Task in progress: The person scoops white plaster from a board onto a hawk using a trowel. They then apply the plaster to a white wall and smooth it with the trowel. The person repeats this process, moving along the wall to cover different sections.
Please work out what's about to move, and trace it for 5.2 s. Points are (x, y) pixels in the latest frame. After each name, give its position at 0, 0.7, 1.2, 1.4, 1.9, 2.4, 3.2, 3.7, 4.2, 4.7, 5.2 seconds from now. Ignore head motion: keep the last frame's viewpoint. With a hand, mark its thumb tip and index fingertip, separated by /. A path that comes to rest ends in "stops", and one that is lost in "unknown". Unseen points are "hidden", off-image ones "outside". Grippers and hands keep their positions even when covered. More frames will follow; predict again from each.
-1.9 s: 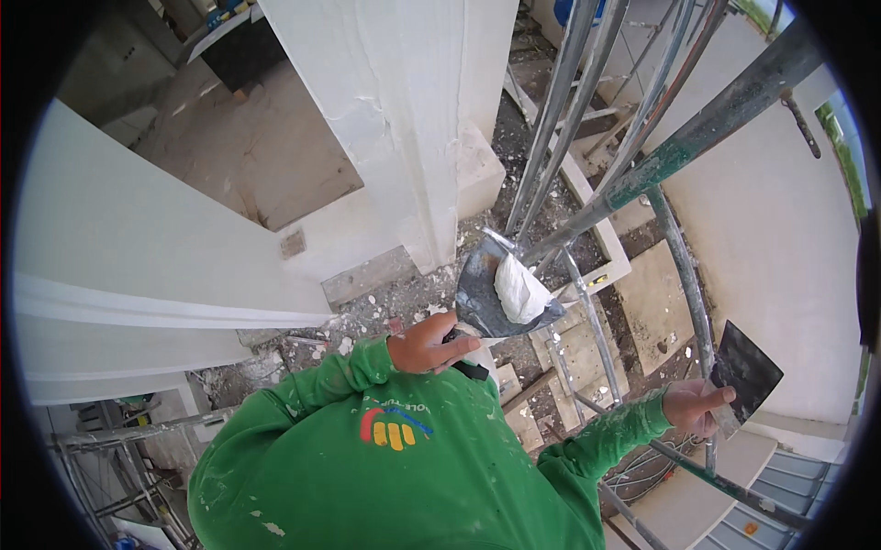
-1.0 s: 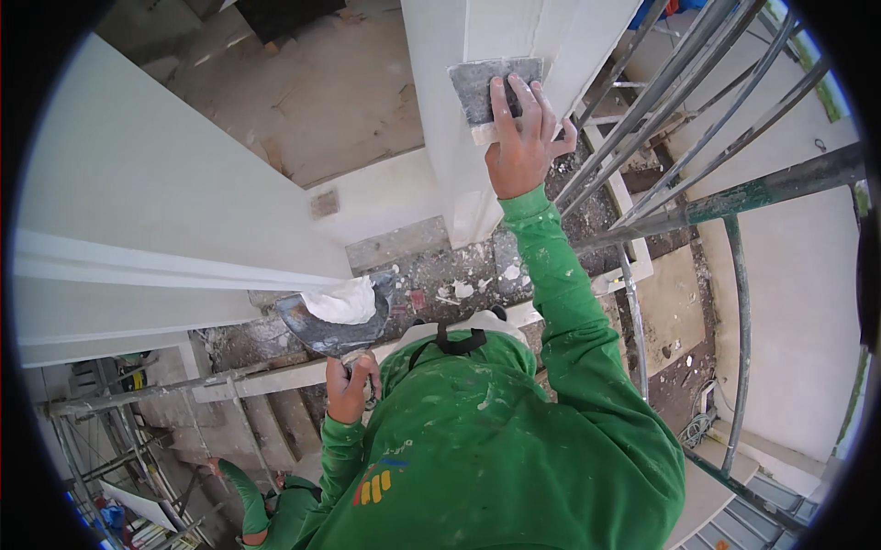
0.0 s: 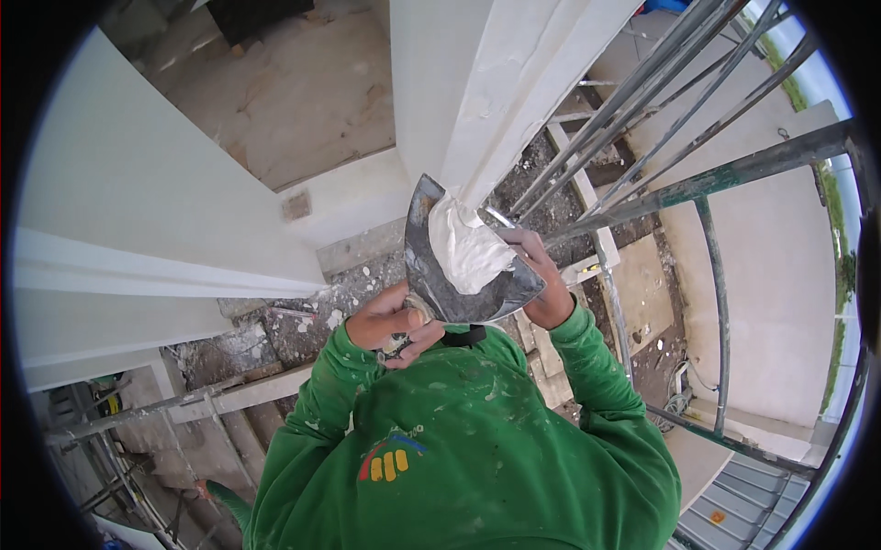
wide putty knife with plaster: (461, 261) (265, 201) (262, 289) (258, 288) (292, 283) (330, 306) (342, 286) (350, 297) (398, 298) (395, 257) (312, 218)
flat rectangular metal scraper: (501, 220) (507, 158) (470, 113) (476, 141) (430, 185) (466, 218) (491, 139) (459, 198) (476, 239) (522, 252) (434, 254)
left hand: (420, 310)/(444, 300) (311, 265)/(303, 244) (290, 335)/(285, 328) (287, 334)/(282, 329) (304, 339)/(311, 319) (306, 354)/(331, 309) (327, 324)/(338, 303) (338, 326)/(345, 312) (375, 330)/(394, 315) (378, 323)/(387, 295) (332, 300)/(331, 282)
right hand: (516, 273)/(501, 235) (507, 187)/(507, 155) (439, 134)/(479, 117) (457, 164)/(486, 141) (418, 196)/(442, 157) (485, 254)/(466, 210) (487, 159)/(471, 141) (460, 214)/(449, 202) (479, 266)/(483, 239) (520, 273)/(521, 250) (454, 290)/(428, 271)

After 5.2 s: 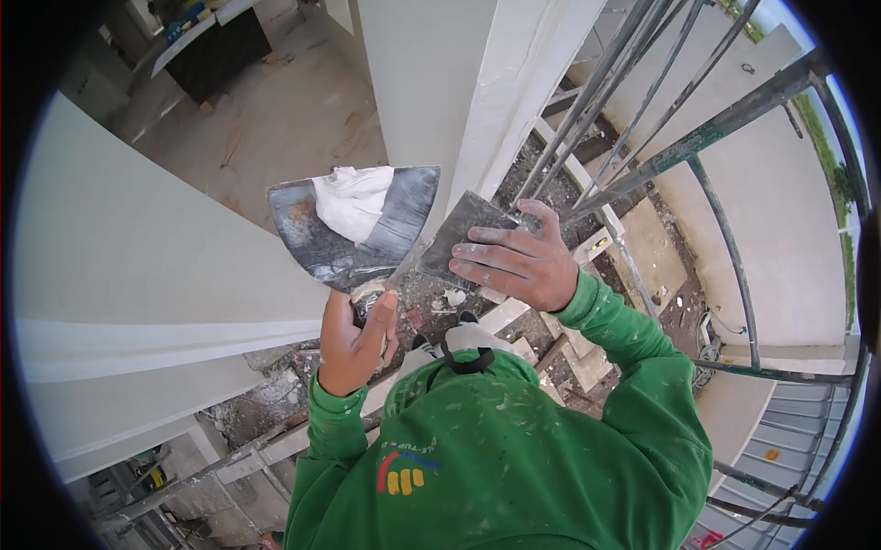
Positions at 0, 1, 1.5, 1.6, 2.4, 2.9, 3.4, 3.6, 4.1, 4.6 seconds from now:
wide putty knife with plaster: (354, 227) (319, 288) (359, 322) (399, 322) (392, 306) (393, 314) (391, 320) (401, 319) (486, 302) (473, 302)
flat rectangular metal scraper: (468, 239) (507, 131) (481, 232) (460, 313) (506, 108) (483, 162) (464, 209) (462, 219) (515, 283) (522, 318)
left hand: (388, 297)/(381, 283) (347, 343)/(337, 330) (351, 365)/(367, 342) (369, 363)/(395, 341) (380, 351)/(386, 320) (382, 346)/(393, 328) (391, 348)/(393, 337) (401, 352)/(406, 336) (437, 343)/(467, 324) (416, 317)/(457, 293)
right hand: (491, 269)/(467, 254) (482, 154)/(510, 126) (485, 262)/(487, 216) (464, 327)/(460, 288) (513, 132)/(499, 107) (488, 182)/(471, 167) (466, 224)/(455, 212) (471, 239)/(462, 221) (515, 308)/(510, 273) (536, 306)/(513, 296)

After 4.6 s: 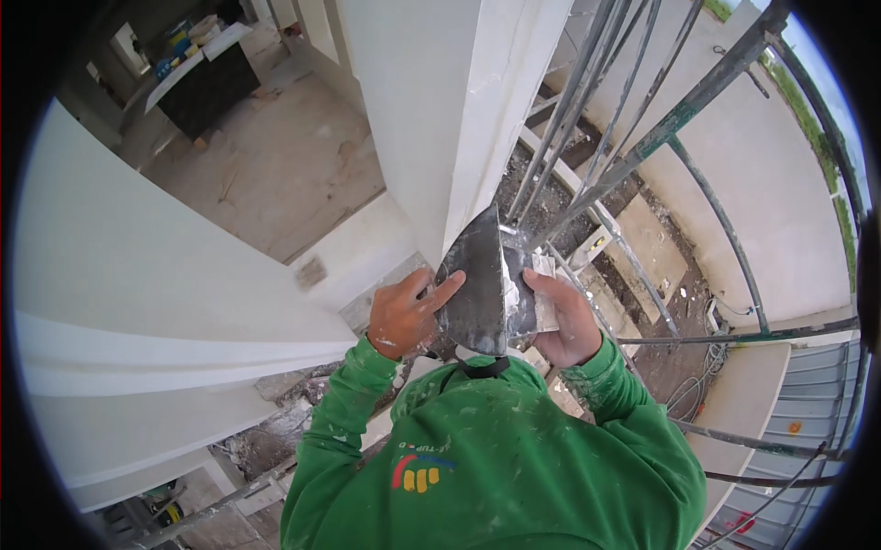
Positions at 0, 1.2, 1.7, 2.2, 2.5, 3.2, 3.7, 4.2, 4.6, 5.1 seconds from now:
wide putty knife with plaster: (476, 282) (472, 291) (418, 330) (394, 338) (388, 325) (395, 321) (385, 340) (396, 342) (394, 341) (384, 336)
flat rectangular metal scraper: (523, 286) (524, 270) (469, 222) (466, 203) (480, 161) (539, 72) (477, 226) (468, 217) (471, 197) (486, 224)
left hand: (425, 304)/(460, 272) (439, 339)/(452, 328) (425, 369)/(425, 356) (404, 377)/(405, 358) (391, 364)/(399, 353) (394, 363)/(401, 343) (396, 378)/(394, 362) (408, 379)/(407, 366) (403, 381)/(400, 362) (391, 373)/(391, 351)
right hand: (534, 272)/(512, 267) (531, 253)/(523, 259) (477, 221)/(476, 219) (475, 193)/(473, 193) (494, 148)/(491, 151) (565, 81)/(548, 74) (485, 225)/(484, 224) (478, 216)/(475, 212) (475, 191)/(472, 188) (499, 222)/(495, 218)

